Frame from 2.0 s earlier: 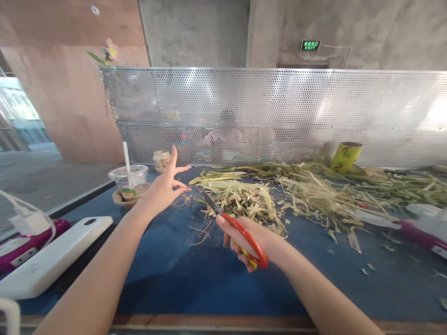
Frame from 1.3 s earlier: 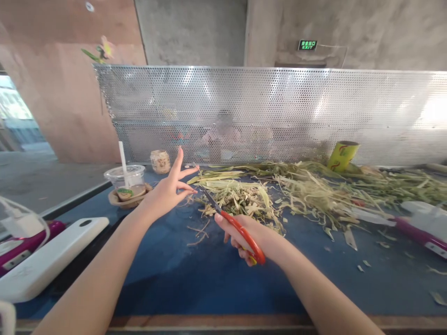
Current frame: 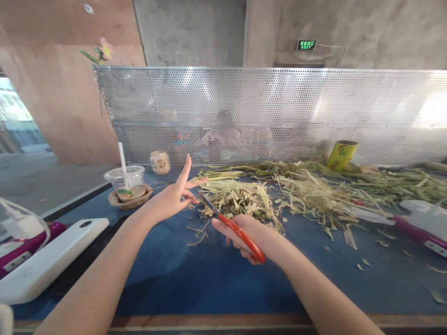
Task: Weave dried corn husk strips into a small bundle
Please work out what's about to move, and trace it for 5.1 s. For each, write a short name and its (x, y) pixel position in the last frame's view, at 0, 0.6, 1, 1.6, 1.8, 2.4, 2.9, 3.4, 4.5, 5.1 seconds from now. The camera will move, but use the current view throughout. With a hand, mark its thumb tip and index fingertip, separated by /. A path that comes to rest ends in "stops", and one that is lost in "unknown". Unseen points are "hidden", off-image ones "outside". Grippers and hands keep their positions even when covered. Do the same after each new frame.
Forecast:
red and yellow handled scissors: (229, 223) (229, 223) (230, 223) (231, 224) (230, 224) (224, 222) (203, 211) (198, 197) (216, 214) (217, 217)
long piece of brown twine: (195, 204) (195, 205) (194, 204) (195, 208) (193, 207) (184, 191) (176, 189) (147, 191) (181, 200) (183, 203)
left hand: (194, 198)/(189, 156) (193, 199)/(189, 156) (193, 197)/(185, 154) (194, 202)/(190, 160) (191, 199)/(187, 159) (188, 175)/(147, 141) (180, 175)/(141, 137) (141, 155)/(64, 133) (190, 181)/(164, 145) (192, 189)/(169, 144)
right hand: (210, 220)/(231, 242) (209, 221)/(229, 242) (208, 219)/(231, 244) (209, 220)/(233, 245) (211, 221)/(233, 248) (207, 224)/(230, 233) (182, 218)/(211, 218) (192, 192)/(206, 192) (201, 223)/(226, 216) (199, 225)/(222, 230)

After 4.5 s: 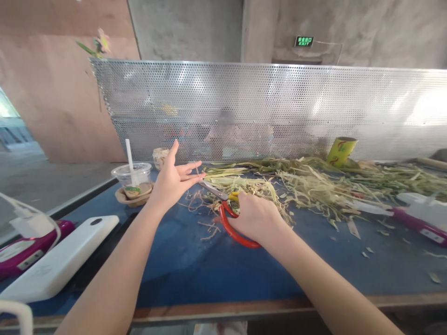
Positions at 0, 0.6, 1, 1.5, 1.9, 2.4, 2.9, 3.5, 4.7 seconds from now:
red and yellow handled scissors: (230, 207) (231, 211) (236, 208) (237, 209) (237, 212) (236, 215) (238, 212) (226, 214) (231, 210)
left hand: (204, 176)/(176, 140) (205, 184)/(181, 140) (206, 181)/(184, 145) (207, 183)/(188, 145) (208, 183)/(189, 146) (209, 184)/(192, 148) (203, 175)/(179, 141) (204, 171)/(179, 138) (195, 161)/(160, 137)
right hand: (216, 216)/(239, 210) (214, 218)/(235, 223) (219, 207)/(238, 224) (222, 205)/(237, 225) (220, 210)/(240, 228) (219, 213)/(238, 229) (222, 213)/(238, 225) (213, 225)/(234, 213) (224, 219)/(241, 206)

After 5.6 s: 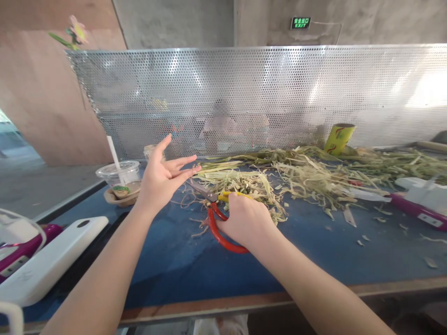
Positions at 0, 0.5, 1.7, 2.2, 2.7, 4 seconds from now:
red and yellow handled scissors: (219, 207) (218, 208) (218, 208) (239, 194) stops
long piece of brown twine: (188, 195) (188, 194) (185, 196) (172, 183) (174, 204) (179, 173)
left hand: (196, 171)/(172, 137) (197, 171)/(172, 135) (196, 169)/(169, 133) (207, 206)/(207, 169) (190, 198)/(182, 157) (187, 153)/(185, 146)
right hand: (210, 215)/(229, 209) (212, 216)/(227, 213) (212, 217)/(228, 218) (235, 200)/(245, 206) (238, 202)/(246, 208) (237, 204)/(243, 205)

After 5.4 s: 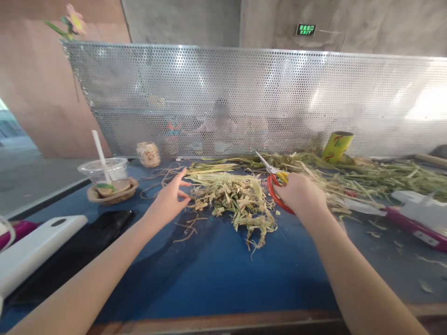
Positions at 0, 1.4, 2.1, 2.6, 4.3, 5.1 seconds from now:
red and yellow handled scissors: (277, 180) (279, 182) (281, 185) (283, 185) (288, 199) (289, 202)
left hand: (190, 196)/(186, 168) (205, 187)/(204, 158) (199, 194)/(197, 158) (200, 203)/(200, 169) (191, 210)/(197, 175) (174, 198)/(184, 182)
right hand: (270, 181)/(284, 191) (272, 184)/(286, 192) (276, 186)/(288, 195) (277, 186)/(289, 193) (286, 198)/(288, 198) (281, 177)/(281, 176)

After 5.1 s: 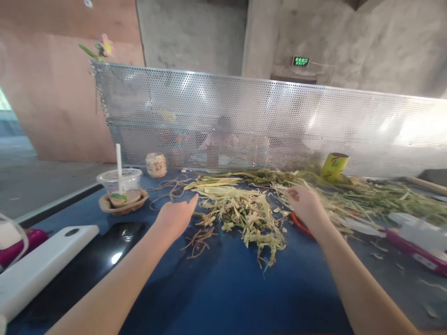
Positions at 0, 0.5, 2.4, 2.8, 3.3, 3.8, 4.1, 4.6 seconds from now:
pale green corn husk strip: hidden (212, 181) (222, 182) (225, 177) (225, 189) (223, 204) (225, 209) (226, 220)
right hand: (289, 194)/(287, 193) (222, 184)/(224, 180) (234, 170)/(236, 168) (239, 165)/(238, 164) (241, 165)/(237, 162) (266, 206)/(250, 210) (243, 210)/(243, 204) (232, 225)/(234, 225)

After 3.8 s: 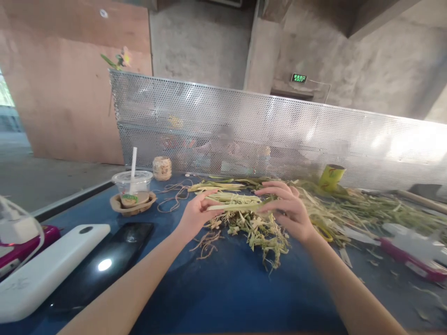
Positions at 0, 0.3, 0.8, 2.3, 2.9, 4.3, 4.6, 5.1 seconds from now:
pale green corn husk strip: (234, 207) (236, 211) (236, 221) (233, 220) (235, 225) (246, 224) (259, 217) (262, 227)
left hand: (223, 209)/(217, 189) (227, 210)/(222, 191) (239, 229)/(227, 199) (215, 206)/(205, 194) (215, 202)/(208, 193) (238, 222)/(224, 191) (226, 207)/(217, 183) (221, 203)/(219, 188)
right hand: (274, 209)/(260, 213) (253, 213)/(254, 207) (243, 227)/(244, 226) (248, 285)/(246, 278) (301, 233)/(292, 239) (246, 216)/(250, 215) (258, 210)/(260, 209) (256, 214)/(251, 211)

